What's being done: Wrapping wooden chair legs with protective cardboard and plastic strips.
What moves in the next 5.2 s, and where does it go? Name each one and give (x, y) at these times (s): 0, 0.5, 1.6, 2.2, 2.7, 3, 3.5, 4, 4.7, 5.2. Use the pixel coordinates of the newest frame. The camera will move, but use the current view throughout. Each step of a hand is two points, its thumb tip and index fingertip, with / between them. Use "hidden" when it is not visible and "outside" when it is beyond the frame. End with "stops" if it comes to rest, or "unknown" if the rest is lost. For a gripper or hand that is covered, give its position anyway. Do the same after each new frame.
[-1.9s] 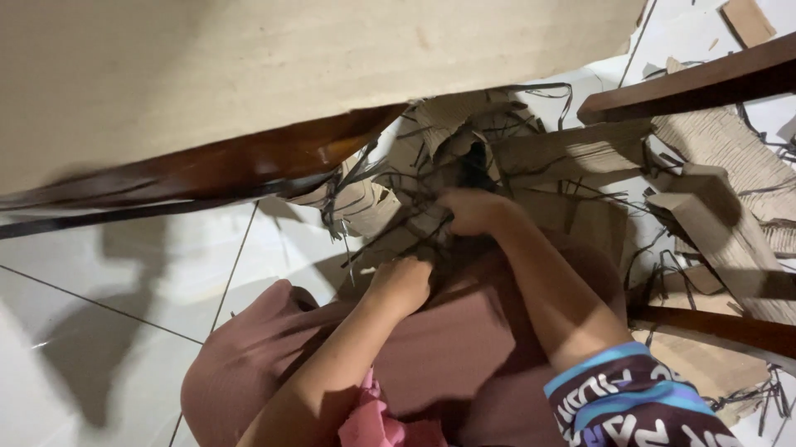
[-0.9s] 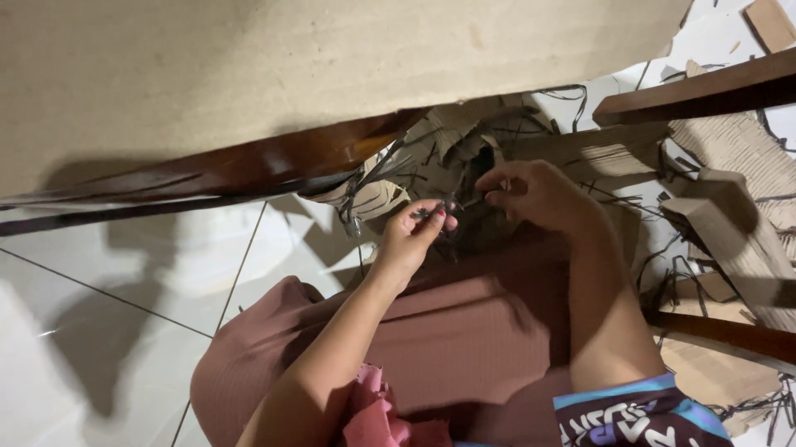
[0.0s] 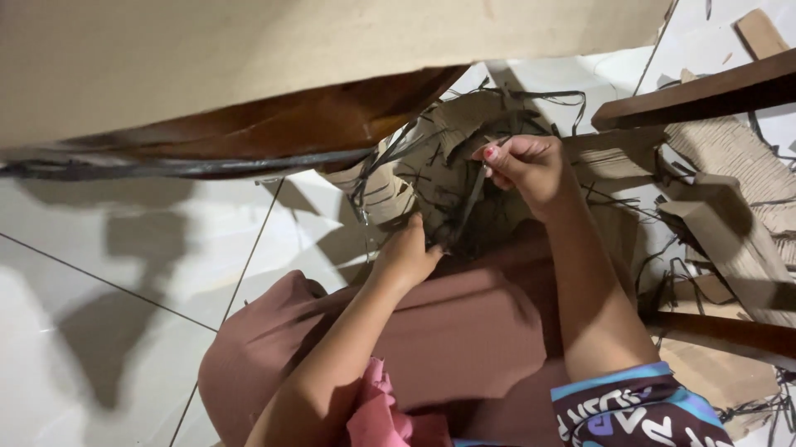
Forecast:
black plastic strip: (470, 201) (444, 218) (390, 205) (374, 198) (384, 207) (384, 209) (374, 217) (369, 209) (397, 220) (397, 214)
left hand: (437, 248)/(415, 218) (444, 232)/(456, 239) (364, 159)/(378, 159) (321, 200)/(334, 202) (376, 223)/(379, 232) (373, 219)/(375, 227) (359, 247)/(362, 253) (315, 220)/(321, 229) (388, 226)/(408, 224) (398, 222)/(410, 221)
right hand: (483, 146)/(490, 168) (441, 176)/(443, 180) (404, 195)/(394, 181) (413, 189)/(400, 181) (409, 211)/(411, 201) (399, 217)/(413, 201) (400, 205)/(411, 211) (391, 209)/(406, 222) (416, 237)/(407, 234) (394, 216)/(399, 208)

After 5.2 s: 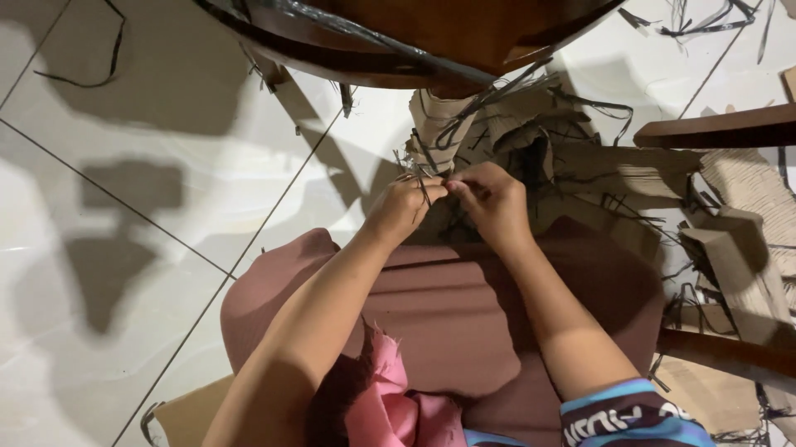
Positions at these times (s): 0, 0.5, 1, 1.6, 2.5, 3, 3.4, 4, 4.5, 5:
black plastic strip: (445, 181) (446, 186) (444, 184) (448, 198) (448, 194) (443, 196) (443, 193) (441, 193) (442, 182) (440, 178)
left hand: (442, 191)/(453, 192) (435, 188)/(443, 184) (444, 196)/(450, 201) (440, 196)/(447, 201) (441, 194)/(448, 200) (440, 198)/(448, 204) (437, 197)/(442, 203) (437, 200)/(440, 200) (434, 193)/(424, 205) (435, 204)/(430, 216)
right hand: (446, 180)/(452, 174) (451, 185)/(448, 187) (448, 179)/(447, 173) (464, 186)/(455, 192) (454, 192)/(452, 191) (446, 186)/(442, 189) (447, 186)/(443, 186) (446, 191)/(444, 181) (457, 172)/(456, 168) (449, 156)/(446, 153)

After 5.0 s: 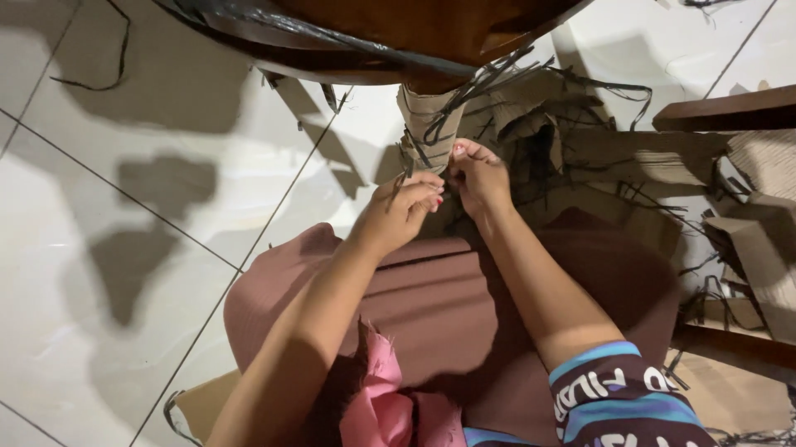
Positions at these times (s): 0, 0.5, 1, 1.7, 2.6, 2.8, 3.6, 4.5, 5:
left hand: (437, 199)/(432, 211) (448, 171)/(449, 173) (448, 166)/(443, 170) (443, 176)/(448, 177) (453, 174)/(444, 169) (458, 168)/(448, 167) (458, 174)/(449, 168) (449, 182)/(448, 171) (437, 189)/(438, 176)
right hand: (454, 147)/(452, 145) (458, 163)/(459, 160) (465, 159)/(462, 153) (454, 164)/(461, 159) (466, 164)/(464, 167) (463, 173)/(461, 176) (455, 163)/(455, 159) (447, 175)/(463, 155) (449, 178)/(452, 159)

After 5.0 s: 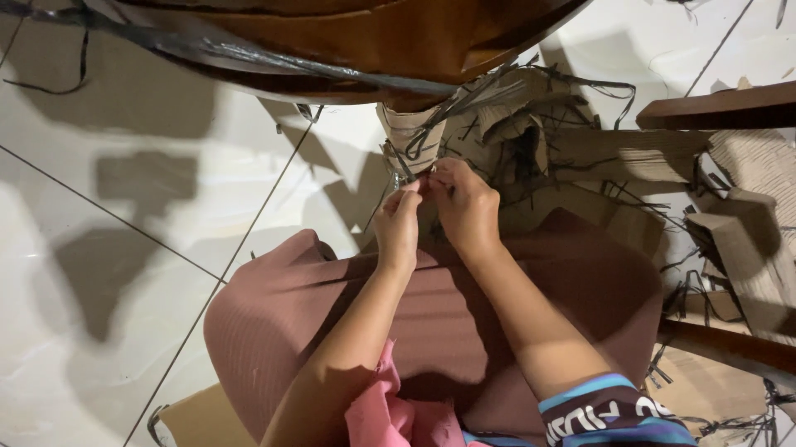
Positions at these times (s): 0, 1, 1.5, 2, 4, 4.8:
black plastic strip: (425, 179) (432, 175) (430, 176) (430, 177) (412, 161) (412, 161)
left hand: (421, 195)/(421, 182) (427, 181)/(425, 174) (428, 182)/(424, 179) (429, 186)/(427, 183) (445, 259)/(431, 249) (446, 228)/(443, 223)
right hand: (432, 184)/(435, 166) (436, 185)/(451, 157) (439, 182)/(453, 156) (439, 185)/(448, 162) (564, 144)/(573, 140) (484, 186)/(483, 184)

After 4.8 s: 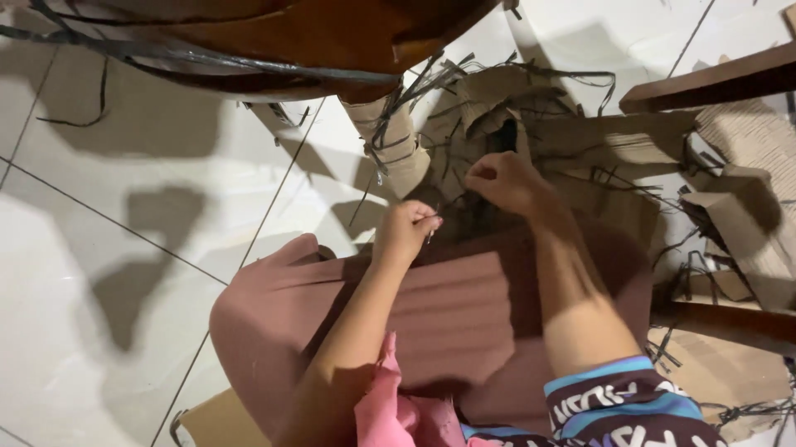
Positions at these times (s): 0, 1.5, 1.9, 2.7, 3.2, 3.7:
black plastic strip: (450, 205) (470, 148) (467, 171) hidden hidden (477, 174)
left hand: (436, 223)/(433, 218) (392, 197)/(396, 192) (392, 211)/(393, 209) (467, 227)/(477, 222) (459, 218)/(465, 206) (471, 188)/(470, 168)
right hand: (469, 179)/(469, 178) (489, 151)/(495, 157) (486, 207)/(502, 211) (584, 60)/(565, 63) (533, 83)/(529, 83) (491, 184)/(490, 180)

